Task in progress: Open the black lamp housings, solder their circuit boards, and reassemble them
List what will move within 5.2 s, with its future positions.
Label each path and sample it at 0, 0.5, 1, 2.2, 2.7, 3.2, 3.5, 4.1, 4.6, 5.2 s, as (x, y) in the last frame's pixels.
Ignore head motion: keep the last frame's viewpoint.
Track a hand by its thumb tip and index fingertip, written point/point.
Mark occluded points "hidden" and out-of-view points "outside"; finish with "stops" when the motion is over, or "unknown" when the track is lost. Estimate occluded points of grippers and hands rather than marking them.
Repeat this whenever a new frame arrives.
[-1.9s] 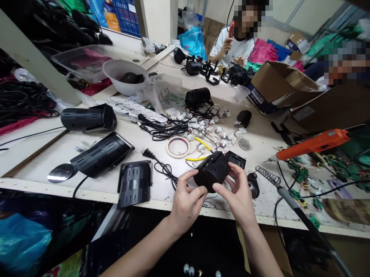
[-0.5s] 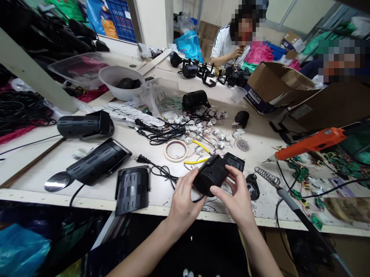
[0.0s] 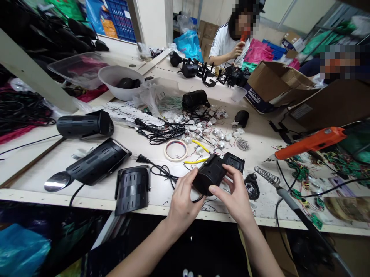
black lamp housing with bracket and cord: (209, 175) (210, 174) (207, 174) (206, 172) (207, 175) (203, 174) (202, 174) (202, 170) (202, 170) (204, 178)
left hand: (203, 191)/(198, 170) (204, 190)/(198, 169) (205, 191)/(193, 171) (208, 180)/(196, 155) (214, 179)/(207, 156) (210, 176)/(198, 156) (209, 177)/(197, 156) (208, 175)/(195, 155) (210, 172)/(198, 156) (215, 184)/(200, 161)
right hand: (212, 184)/(222, 166) (213, 184)/(223, 166) (206, 183)/(216, 165) (198, 196)/(203, 166) (201, 202)/(200, 215) (205, 197)/(203, 210) (203, 198)/(201, 209) (202, 186)/(203, 188) (202, 195)/(205, 184) (214, 182)/(211, 176)

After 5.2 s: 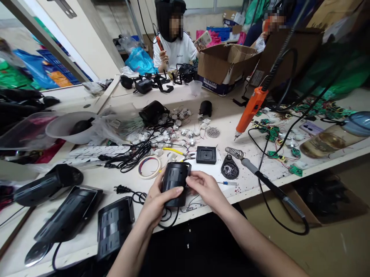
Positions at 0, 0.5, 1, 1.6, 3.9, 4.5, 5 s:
black lamp housing with bracket and cord: (175, 183) (171, 190) (172, 191) (173, 192) (178, 182) (180, 178) (179, 182)
orange electric screwdriver: (251, 110) (251, 110) (251, 110) (251, 110) (251, 110) (227, 105) (220, 122)
left hand: (182, 185)/(171, 167) (174, 191)/(175, 177) (172, 189)/(179, 178) (167, 184)/(185, 189) (186, 183)/(163, 171) (183, 180)/(170, 165) (180, 185)/(174, 169)
right hand: (184, 182)/(185, 177) (181, 186)/(173, 168) (183, 163)/(170, 172) (185, 160)/(172, 174) (339, 156)/(332, 152) (216, 106)/(221, 95) (201, 126)/(212, 112)

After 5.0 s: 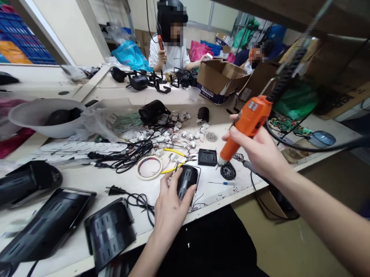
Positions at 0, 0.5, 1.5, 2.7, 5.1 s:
black lamp housing with bracket and cord: (187, 182) (189, 187) (188, 190) (192, 188) (193, 186)
orange electric screwdriver: (245, 128) (247, 166) (234, 172) (265, 165) (217, 152)
left hand: (190, 184)/(181, 170) (192, 201)/(185, 178) (189, 204)/(185, 180) (199, 202)/(188, 181) (195, 199)/(189, 177)
right hand: (230, 130)/(231, 119) (273, 164)/(230, 145) (248, 180)/(197, 177) (298, 172)/(231, 156) (188, 155)/(192, 156)

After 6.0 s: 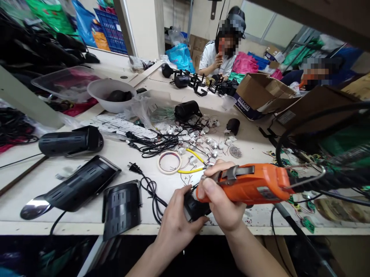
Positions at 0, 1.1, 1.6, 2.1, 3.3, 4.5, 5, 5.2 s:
black lamp housing with bracket and cord: (197, 203) (202, 195) (196, 193) (195, 198) (222, 200) (64, 174) (75, 167) (77, 169)
orange electric screwdriver: hidden outside (303, 152) (293, 151) (297, 151) hidden hidden hidden
left hand: (200, 214)/(192, 188) (197, 197)/(190, 187) (185, 190)/(187, 186) (186, 212)/(184, 179) (185, 207)/(195, 176) (31, 260)/(17, 256) (90, 241)/(87, 227) (95, 239)/(96, 236)

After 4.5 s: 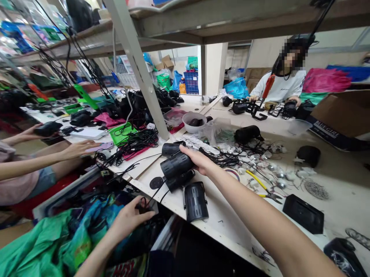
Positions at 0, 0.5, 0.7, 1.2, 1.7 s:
black lamp housing with bracket and cord: (177, 165) (180, 163) (180, 164) (191, 162) (176, 152)
black lamp housing with round base: (179, 181) (179, 181) (179, 181) (179, 181) (141, 160)
left hand: (156, 210)/(149, 205) (174, 218)/(170, 208) (177, 217)/(175, 217) (151, 188)/(145, 185) (137, 137)/(125, 147)
right hand: (178, 146)/(179, 156) (184, 143)/(183, 155) (184, 144)/(183, 156) (197, 148)/(190, 160) (189, 144)/(177, 154)

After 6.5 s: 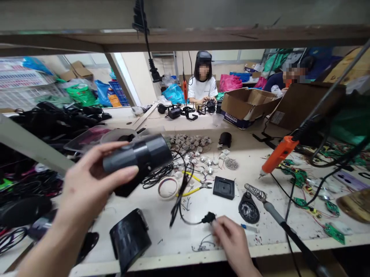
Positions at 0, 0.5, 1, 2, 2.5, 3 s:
black lamp housing with bracket and cord: (169, 150) (154, 197) (173, 215) (198, 197) (201, 216) (199, 216)
right hand: (213, 220)/(209, 231) (212, 167)/(211, 162) (198, 213)/(194, 198) (203, 178)/(201, 171) (205, 195)/(202, 189) (233, 203)/(233, 205)

